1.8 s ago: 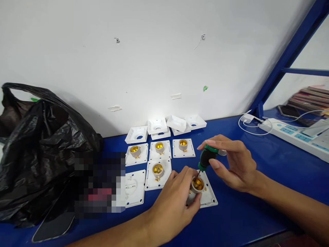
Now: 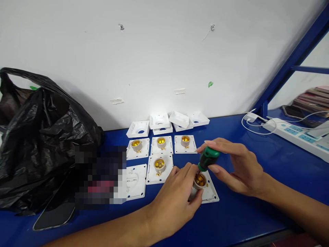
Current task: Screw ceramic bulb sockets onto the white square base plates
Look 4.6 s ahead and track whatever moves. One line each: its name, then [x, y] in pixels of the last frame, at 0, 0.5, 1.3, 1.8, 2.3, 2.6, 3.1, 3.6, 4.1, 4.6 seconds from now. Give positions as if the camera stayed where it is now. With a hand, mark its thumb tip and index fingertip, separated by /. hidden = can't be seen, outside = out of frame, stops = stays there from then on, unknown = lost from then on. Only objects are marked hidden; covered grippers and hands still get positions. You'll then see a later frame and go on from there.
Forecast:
green and black screwdriver: [207, 158] [211, 157] [206, 153] [209, 157] [209, 156] [215, 157] [213, 152] [209, 153] [207, 156] [210, 155]
right hand: [208, 170]/[211, 146] [208, 167]/[215, 146] [211, 162]/[204, 138] [207, 168]/[209, 144] [207, 167]/[206, 142] [201, 168]/[217, 144] [210, 159]/[213, 136] [211, 162]/[206, 136] [210, 169]/[206, 148] [207, 167]/[215, 146]

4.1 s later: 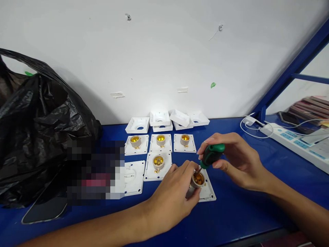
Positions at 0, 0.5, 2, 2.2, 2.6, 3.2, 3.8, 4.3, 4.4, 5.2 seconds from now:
green and black screwdriver: [210, 155] [212, 154] [212, 152] [227, 141] [233, 141] [219, 149] [232, 143] [209, 155] [205, 156] [229, 147]
white base plate with ceramic socket: [198, 182] [198, 182] [198, 182] [201, 186] [198, 191] [199, 187] stops
left hand: [195, 189]/[200, 178] [196, 189]/[200, 178] [196, 191]/[200, 172] [201, 193]/[204, 180] [199, 202]/[203, 184] [203, 197]/[192, 163] [199, 202]/[197, 171] [201, 201]/[191, 162] [202, 200]/[193, 161] [201, 193]/[200, 182]
right hand: [211, 168]/[209, 146] [208, 166]/[219, 145] [210, 159]/[217, 139] [222, 144]/[236, 125] [229, 140]/[245, 122] [215, 157]/[232, 135] [231, 145]/[247, 125] [205, 167]/[219, 144] [202, 168]/[213, 145] [224, 147]/[239, 128]

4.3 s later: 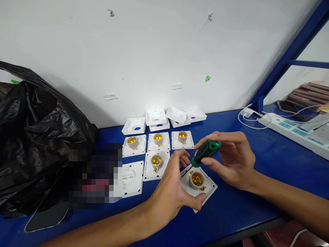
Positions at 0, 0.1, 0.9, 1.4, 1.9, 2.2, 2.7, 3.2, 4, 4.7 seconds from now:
green and black screwdriver: [203, 152] [199, 152] [222, 141] [216, 146] [215, 148] [213, 150] [213, 169] [209, 156] [212, 157] [212, 159]
left hand: [201, 196]/[189, 158] [201, 195]/[190, 158] [200, 188]/[198, 177] [201, 186]/[193, 178] stops
right hand: [201, 163]/[212, 140] [198, 165]/[206, 141] [218, 142]/[232, 122] [208, 152]/[223, 131] [208, 154]/[221, 134] [207, 157]/[220, 136] [209, 174]/[207, 160] [203, 165]/[201, 139] [207, 164]/[209, 140] [211, 167]/[211, 143]

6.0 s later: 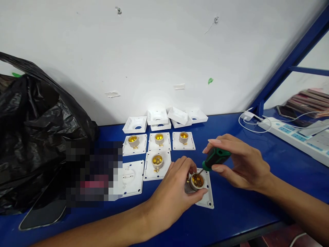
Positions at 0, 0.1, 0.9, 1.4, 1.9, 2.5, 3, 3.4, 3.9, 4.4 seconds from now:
green and black screwdriver: [213, 158] [214, 158] [212, 157] [210, 156] [208, 151] [211, 150] [210, 154] [210, 157] [212, 153] [210, 157]
right hand: [210, 168]/[213, 142] [211, 167]/[213, 141] [207, 171]/[208, 140] [204, 170]/[208, 140] [206, 163]/[207, 134] [207, 163]/[206, 130] [204, 168]/[211, 139] [204, 173]/[208, 143] [206, 167]/[214, 133] [204, 171]/[207, 142]

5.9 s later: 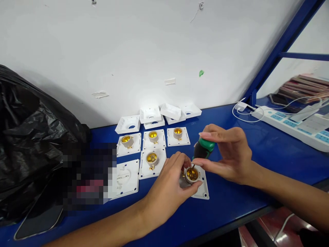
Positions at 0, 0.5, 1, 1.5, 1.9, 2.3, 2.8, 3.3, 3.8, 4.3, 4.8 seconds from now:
green and black screwdriver: [202, 150] [197, 148] [197, 147] [201, 144] [201, 152] [212, 127] [207, 128] [210, 120] [217, 115] [211, 125] [215, 121]
white base plate with ceramic socket: [192, 178] [193, 178] [192, 178] [192, 178] [192, 179] [194, 181] [196, 180] [201, 185] [188, 158] stops
left hand: [197, 180]/[192, 171] [198, 180]/[194, 168] [197, 180]/[192, 170] [196, 180]/[192, 170] [198, 179]/[192, 172] [197, 185]/[198, 175] [200, 185]/[202, 178] [208, 191]/[203, 177] [192, 158]/[190, 149] [132, 179]/[129, 171] unknown
right hand: [197, 165]/[206, 136] [196, 165]/[197, 139] [198, 160]/[197, 135] [196, 158]/[204, 136] [197, 167]/[204, 146] [214, 115]/[218, 108] [207, 115]/[210, 111] [210, 111]/[215, 104] [219, 106]/[224, 99] [212, 117]/[218, 107] [216, 115]/[226, 105]

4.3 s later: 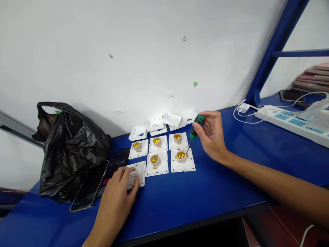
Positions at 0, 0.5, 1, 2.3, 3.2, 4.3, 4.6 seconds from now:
green and black screwdriver: [195, 131] [196, 128] [196, 125] [201, 121] [207, 123] [199, 129] [201, 126]
empty white square base plate: [134, 176] hidden hidden [178, 160] [177, 160] [177, 156] [177, 156]
right hand: [194, 125]/[200, 116] [197, 124]/[204, 115] [198, 121]/[205, 113] [200, 113]/[205, 108] [197, 123]/[198, 122] [190, 124]/[192, 123] [193, 120]/[193, 120]

